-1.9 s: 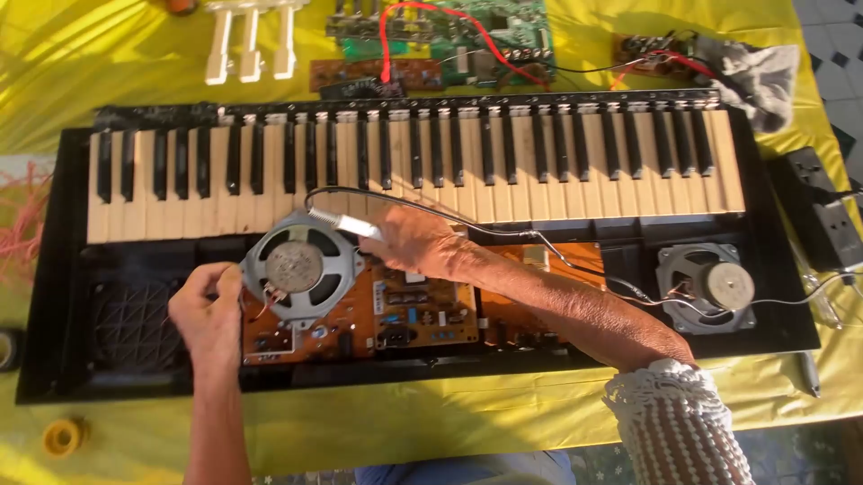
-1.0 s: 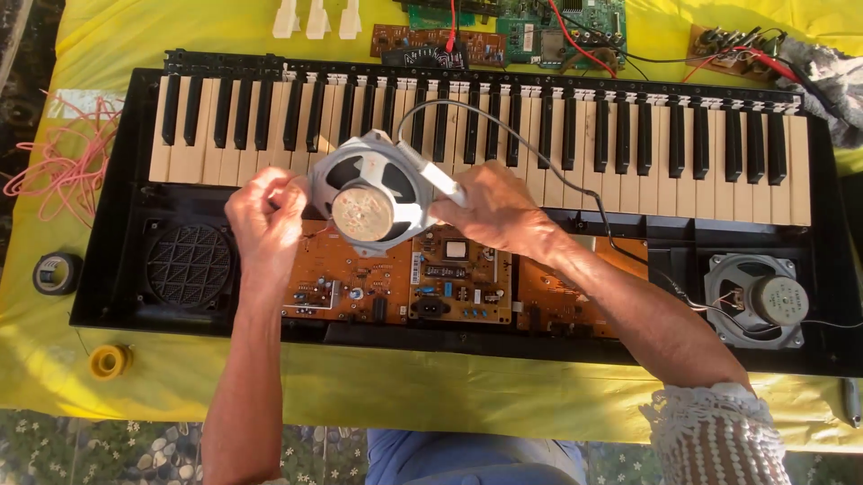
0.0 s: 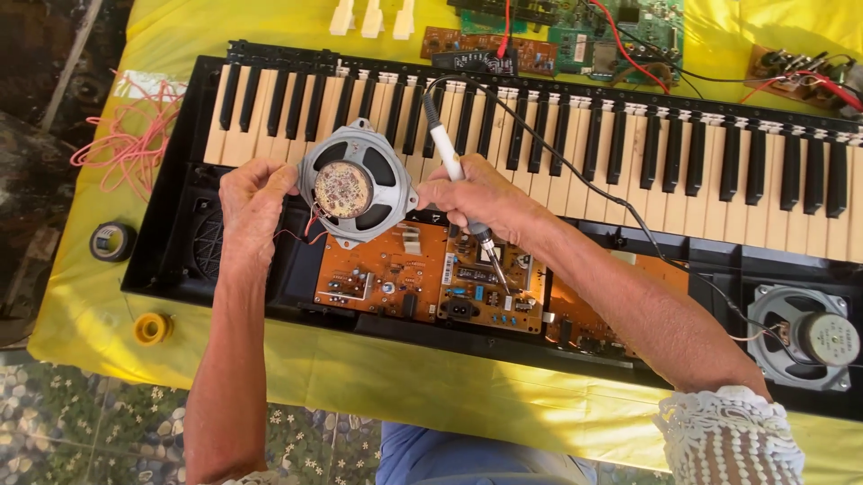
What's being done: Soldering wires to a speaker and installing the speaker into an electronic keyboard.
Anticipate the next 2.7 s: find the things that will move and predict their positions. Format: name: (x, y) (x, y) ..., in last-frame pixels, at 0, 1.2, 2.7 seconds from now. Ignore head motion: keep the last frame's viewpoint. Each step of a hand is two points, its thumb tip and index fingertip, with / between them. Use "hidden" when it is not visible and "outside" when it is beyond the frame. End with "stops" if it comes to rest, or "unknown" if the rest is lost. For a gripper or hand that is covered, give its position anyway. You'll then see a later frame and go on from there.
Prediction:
grey metal-framed speaker: (355, 185) (378, 178) (371, 182)
white-handled soldering iron: (467, 202) (481, 209) (516, 210)
thin red speaker wire: (293, 234) (311, 240) (275, 231)
left hand: (291, 170)/(296, 183) (322, 168)/(322, 174) (234, 234)/(235, 232)
right hand: (418, 196)/(424, 203) (446, 187)/(435, 195) (471, 197)/(450, 188)

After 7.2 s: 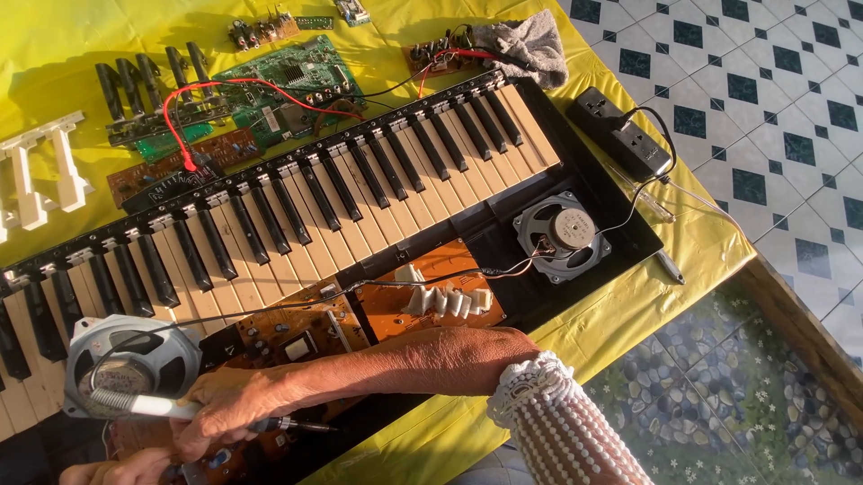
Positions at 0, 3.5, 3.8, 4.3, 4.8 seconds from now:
white-handled soldering iron: (216, 414) (228, 401) (221, 400) (236, 394) (246, 350)
thin red speaker wire: (106, 438) (110, 437) (116, 438) (67, 466) (80, 453)
left hand: (170, 449)/(167, 450) (156, 449)/(151, 446) (129, 477)/(140, 453) outside (76, 460)/(79, 461)
right hand: (194, 436)/(180, 428) (195, 431)/(211, 420) (191, 434)/(206, 425) (213, 430)/(219, 427) (181, 353)/(205, 371)

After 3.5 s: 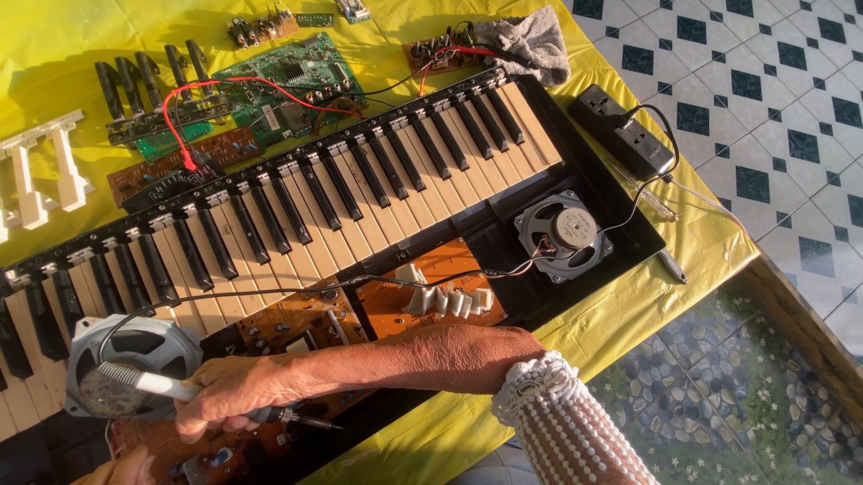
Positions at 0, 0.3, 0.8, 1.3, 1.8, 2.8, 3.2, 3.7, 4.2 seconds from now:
white-handled soldering iron: (222, 401) (216, 401) (231, 395) (239, 351) (288, 347) (308, 355) (320, 355) (378, 322) (361, 289)
thin red speaker wire: (108, 436) (111, 439) (59, 469) (73, 455) (66, 448) (104, 431) (115, 424) (122, 423) (131, 420)
left hand: (154, 448)/(149, 445) (124, 478)/(136, 454) outside (70, 462)/(72, 463) (47, 484)/outside (87, 439)/(95, 444) (91, 434)/(112, 430) (90, 440)/(113, 425) (118, 420)/(135, 418)
right hand: (189, 432)/(206, 421) (185, 435)/(201, 426) (207, 431)/(214, 428) (174, 355)/(198, 373) (235, 356)/(256, 366) (261, 372)/(278, 382) (271, 371)/(283, 382) (335, 328)/(359, 332) (312, 284)/(325, 294)

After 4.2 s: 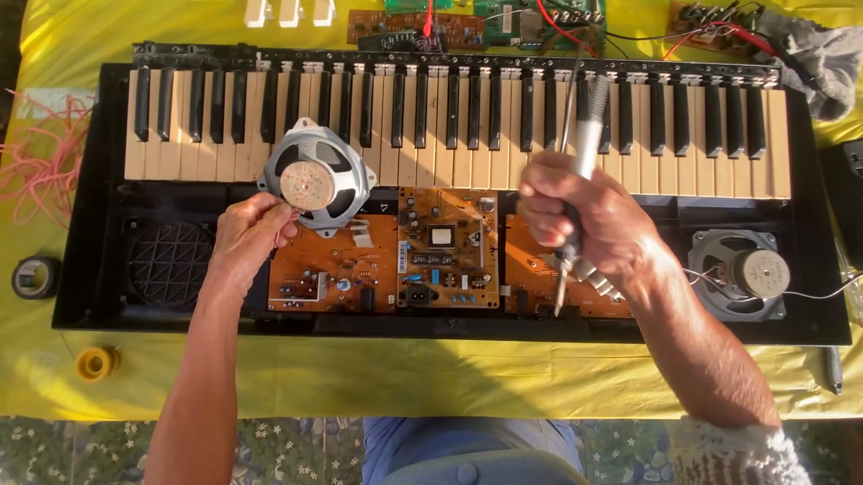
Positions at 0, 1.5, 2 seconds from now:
grey metal-framed speaker: (316, 178) (315, 177) (304, 196)
white-handled soldering iron: (576, 202) (405, 187) (393, 197)
thin red speaker wire: (297, 214) (293, 210) (277, 225)
left hand: (290, 209)/(298, 215) (293, 206)/(297, 212) (276, 220)/(281, 233)
right hand: (534, 175)/(536, 190) (352, 164)/(351, 150) (343, 174)/(337, 170)

